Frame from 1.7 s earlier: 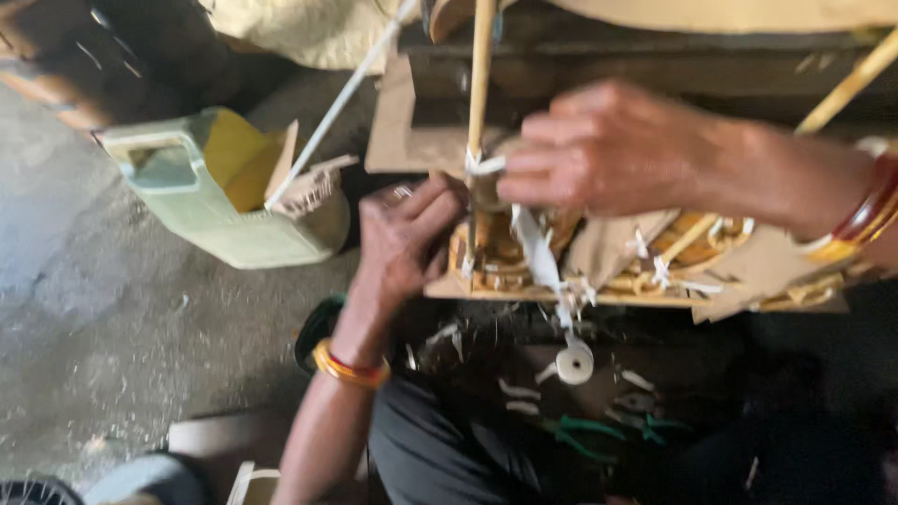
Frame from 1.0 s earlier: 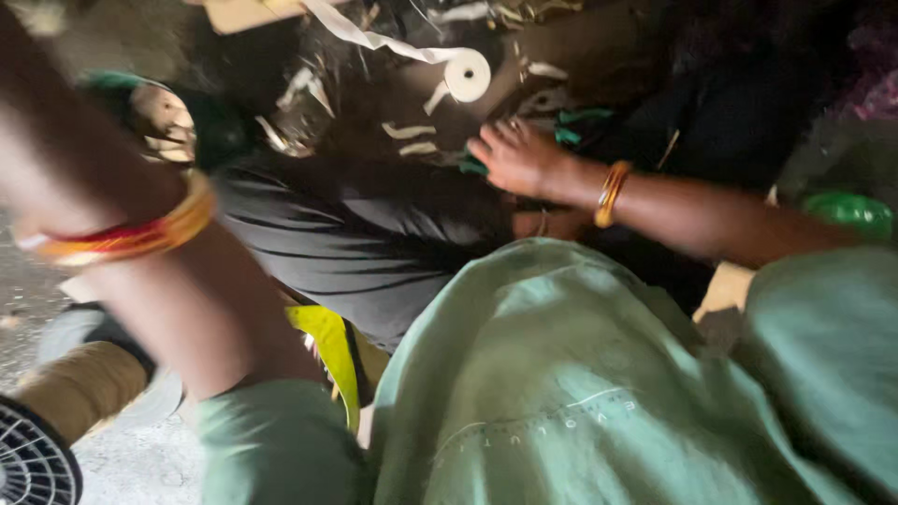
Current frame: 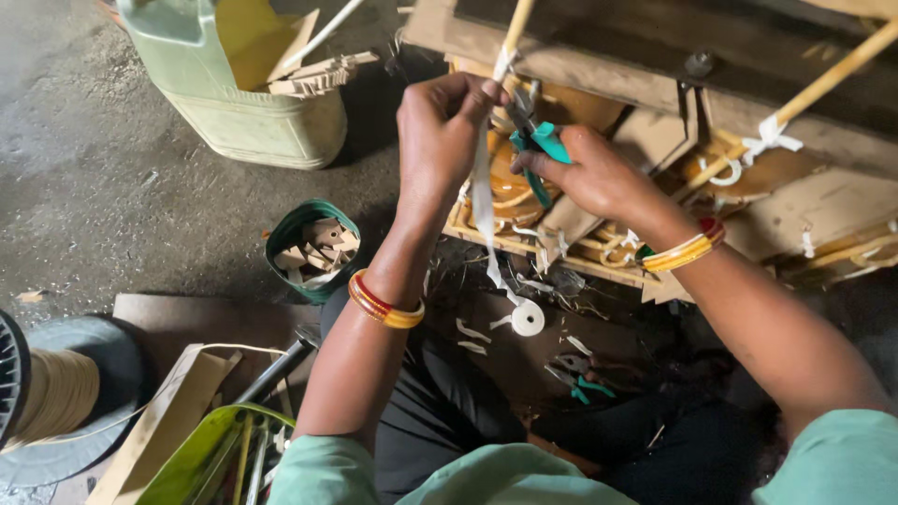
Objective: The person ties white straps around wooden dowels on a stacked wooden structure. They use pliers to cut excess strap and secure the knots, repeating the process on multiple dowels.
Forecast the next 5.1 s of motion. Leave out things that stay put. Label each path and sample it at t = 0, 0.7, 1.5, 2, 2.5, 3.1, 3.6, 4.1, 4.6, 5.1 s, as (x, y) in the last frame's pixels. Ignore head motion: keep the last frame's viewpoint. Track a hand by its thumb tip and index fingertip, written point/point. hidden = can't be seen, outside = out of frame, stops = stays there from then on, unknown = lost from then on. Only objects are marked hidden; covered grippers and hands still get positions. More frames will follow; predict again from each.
large teal-handled pliers: (533, 137) (537, 107) (524, 104) (511, 131) (511, 293) (509, 372) stops
white cloth strap unwinding from a roll: (483, 196) (473, 168) (469, 172) (464, 184) (457, 235) (630, 363) (749, 375) (636, 340) (656, 307) (655, 294)
left hand: (489, 81)/(495, 101) (493, 84)/(498, 101) (477, 86)/(478, 101) (461, 97)/(471, 114) (434, 183)/(443, 197) (610, 346)/(612, 341) (595, 279)/(591, 270) (659, 302)/(661, 288) (629, 327)/(638, 314) (628, 267)/(627, 264)
right hand: (523, 165)/(523, 171) (522, 135)/(538, 122) (502, 129)/(509, 133) (493, 155)/(506, 152) (510, 313)/(514, 303) (659, 401)/(657, 389) (804, 324)/(809, 318) (661, 282)/(664, 269) (662, 307)/(650, 307) (648, 278)/(648, 284)

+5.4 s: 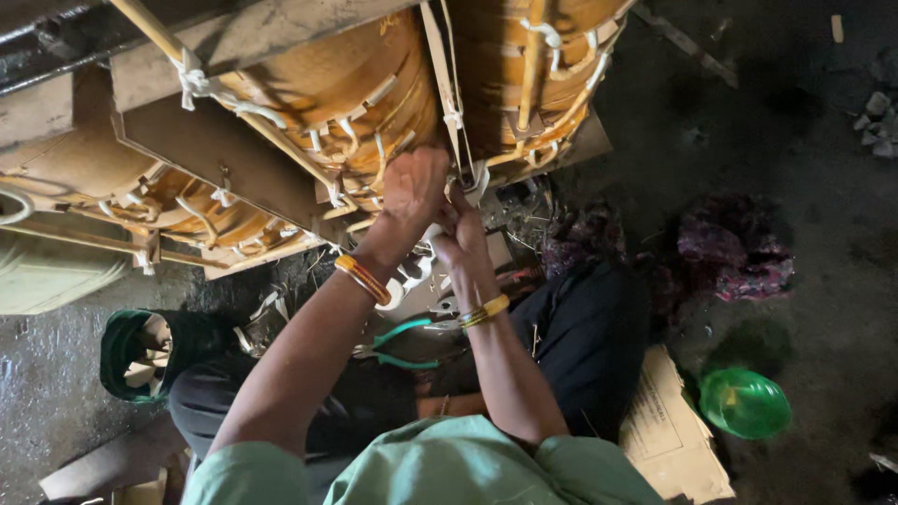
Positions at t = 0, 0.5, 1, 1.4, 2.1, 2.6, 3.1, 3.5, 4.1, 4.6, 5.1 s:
white cloth strap unwinding from a roll: (476, 187) (480, 195) (484, 199) (479, 199) (478, 207) (477, 198) (483, 198) (482, 206) (480, 201) (405, 289) (415, 283)
left hand: (439, 177)/(441, 161) (466, 203)/(469, 196) (481, 204)/(466, 174) (472, 208)/(475, 199) (482, 210)/(483, 215) (483, 210)/(481, 215) (479, 214)/(468, 203) (468, 224)/(477, 225) (486, 247)/(481, 234) (466, 211)/(462, 195) (468, 218)/(459, 188)
right hand: (456, 174)/(454, 185) (496, 165)/(487, 174) (486, 211)/(478, 219) (500, 215)/(489, 215) (508, 228)/(501, 219) (499, 193)/(478, 202) (521, 202)/(521, 218) (495, 215)/(497, 222) (508, 216)/(496, 208) (464, 191)/(451, 180) (478, 193)/(465, 182)

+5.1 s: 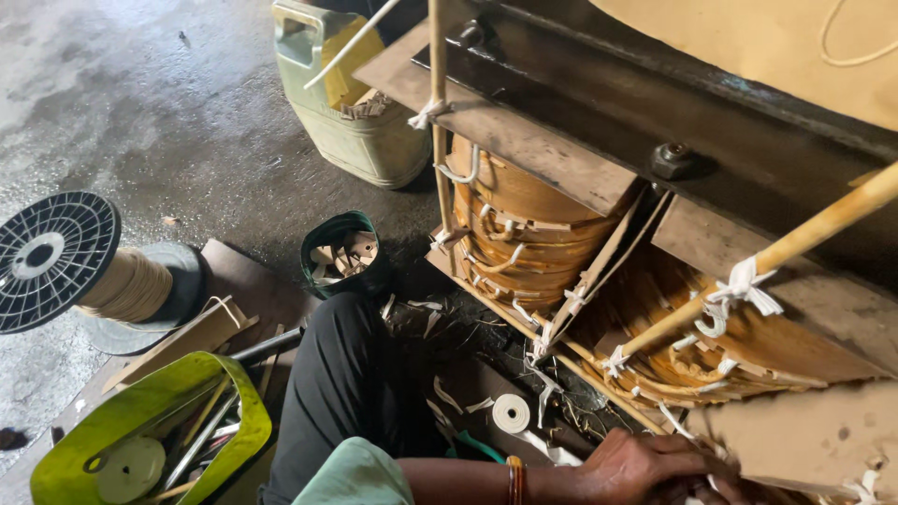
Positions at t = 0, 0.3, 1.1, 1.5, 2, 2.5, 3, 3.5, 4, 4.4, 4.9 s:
large teal-handled pliers: (474, 445) (474, 445) (474, 445) (474, 445) (467, 455) outside outside outside outside outside outside
white cloth strap unwinding from a roll: (554, 452) (668, 502) outside (664, 504) (571, 466) (561, 466) (557, 468) outside outside (577, 445) outside
left hand: (683, 492)/(712, 467) (669, 486)/(699, 476) outside outside/(688, 495) (714, 484)/(709, 453) (693, 467)/(695, 454) (682, 469)/(684, 470) (675, 483)/(677, 493) (675, 484)/(670, 489) (597, 444)/(603, 448) (572, 436)/(570, 437)
right hand: (689, 454)/(689, 432) outside/(688, 486) outside outside/(673, 504) (465, 476)/(483, 452) outside outside/(679, 484) outside/(681, 487) outside/(678, 494) outside outside

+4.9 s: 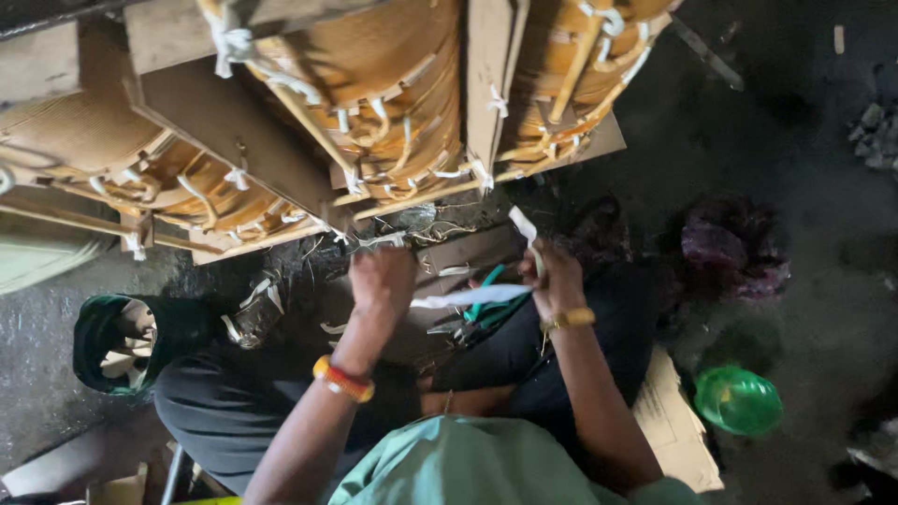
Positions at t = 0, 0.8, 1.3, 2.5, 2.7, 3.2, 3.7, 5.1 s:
white cloth strap unwinding from a roll: (477, 295) (485, 191) (488, 186) (487, 201) (488, 203) (488, 201) (488, 201) (499, 215)
left hand: (420, 256)/(421, 258) (506, 217)/(509, 211) (484, 191)/(478, 186) (481, 213)/(480, 206) (491, 211)/(505, 207) (495, 208)/(503, 199) (496, 203)/(500, 206) (492, 221)/(489, 218)
right hand: (532, 235)/(525, 239) (495, 191)/(486, 197) (456, 178)/(444, 172) (498, 217)/(492, 213) (497, 230)/(503, 222) (497, 224)/(501, 215) (506, 230)/(504, 221) (514, 229)/(509, 222)

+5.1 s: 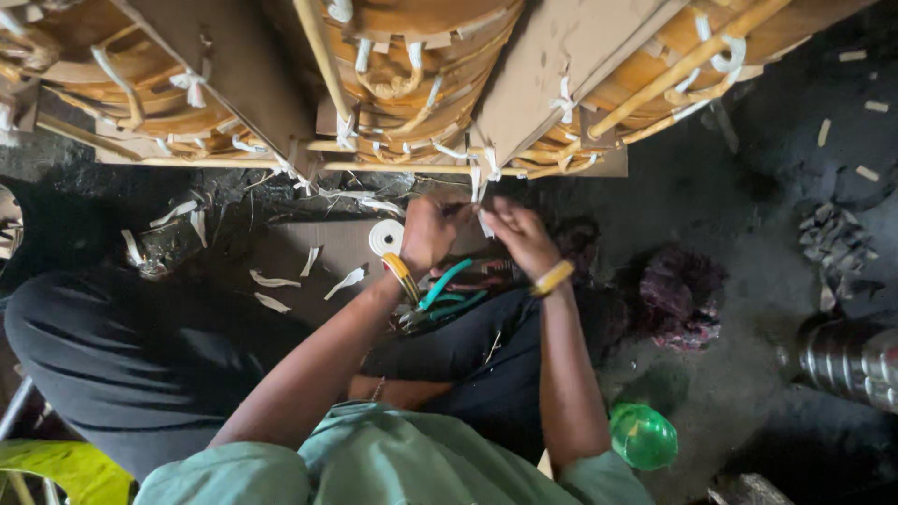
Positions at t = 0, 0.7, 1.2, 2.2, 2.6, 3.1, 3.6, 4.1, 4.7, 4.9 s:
large teal-handled pliers: (435, 297) (435, 297) (435, 297) (435, 297) (435, 297) (435, 297) (435, 297) (435, 297) (452, 280) (457, 275)
white cloth strap unwinding from a roll: (481, 203) (468, 201) (461, 201) (460, 198) (448, 238) (457, 236) (440, 240) (457, 239) (471, 174) (473, 173)
left hand: (473, 208)/(471, 204) (446, 208)/(449, 222) (458, 227)/(460, 222) (452, 206)/(459, 188) (431, 211)/(440, 201) (445, 205)/(443, 202) (440, 192)/(445, 200) (458, 215)/(440, 199) (467, 187)/(466, 170) (462, 199)/(466, 185)
right hand: (491, 222)/(487, 213) (471, 227)/(487, 226) (477, 232)/(466, 206) (450, 236)/(458, 222) (476, 248)/(471, 217) (480, 252)/(471, 235) (444, 232)/(453, 215) (422, 323)/(411, 307) (435, 293)/(436, 285) (465, 281)/(474, 269)

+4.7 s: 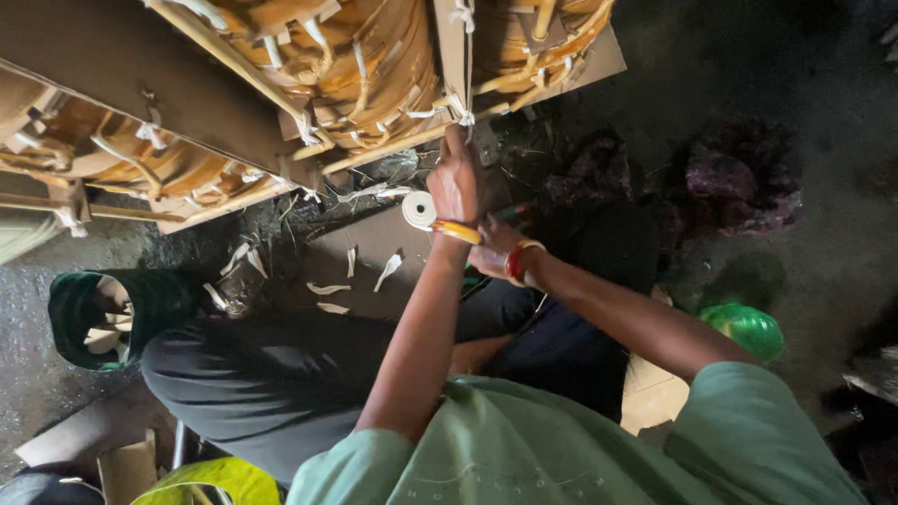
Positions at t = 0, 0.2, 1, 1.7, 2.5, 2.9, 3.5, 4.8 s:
large teal-handled pliers: (486, 236) (490, 232) (525, 161) (513, 159) (507, 231) stops
white cloth strap unwinding from a roll: (464, 129) (465, 128) (478, 142) (484, 215) (557, 211) (556, 183) (550, 109) (543, 39)
left hand: (465, 144)/(458, 127) (463, 157)/(462, 142) (477, 155)/(485, 160) (486, 161)/(481, 171) (402, 192)/(411, 178) (517, 71)/(519, 17) (506, 93)/(505, 89) (516, 54)/(503, 24)
right hand: (477, 257)/(477, 249) (502, 237)/(509, 222) (513, 176)/(522, 165) (508, 176)/(516, 166) (664, 242)/(642, 238) (579, 15)/(575, 1) (545, 57)/(546, 44) (540, 50)/(535, 51)

